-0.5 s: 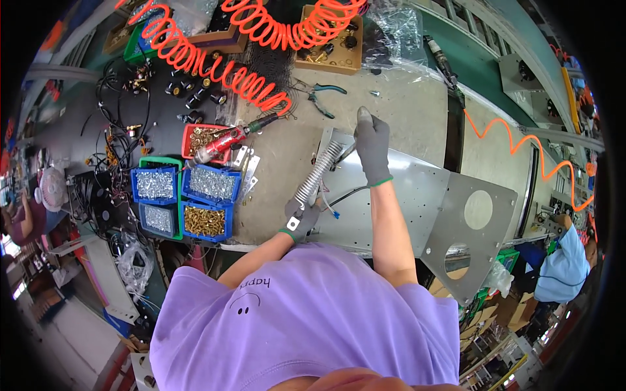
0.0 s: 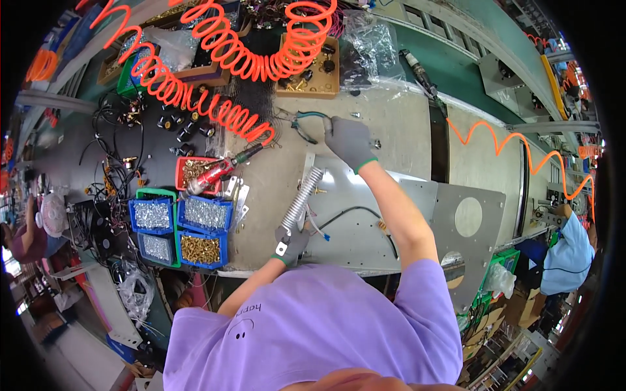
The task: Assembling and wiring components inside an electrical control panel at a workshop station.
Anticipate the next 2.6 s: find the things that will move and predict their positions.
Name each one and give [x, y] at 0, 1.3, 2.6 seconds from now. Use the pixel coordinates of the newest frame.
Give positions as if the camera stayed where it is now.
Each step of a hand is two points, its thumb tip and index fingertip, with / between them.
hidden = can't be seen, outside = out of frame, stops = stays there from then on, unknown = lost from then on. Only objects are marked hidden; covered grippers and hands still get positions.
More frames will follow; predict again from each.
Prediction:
silver combination wrench: [350, 138] [344, 124] [344, 124]
left hand: [308, 223]/[301, 225] [295, 235]/[291, 226] [302, 218]/[299, 208]
right hand: [326, 121]/[334, 128] [318, 54]/[317, 52] [350, 171]/[344, 160]

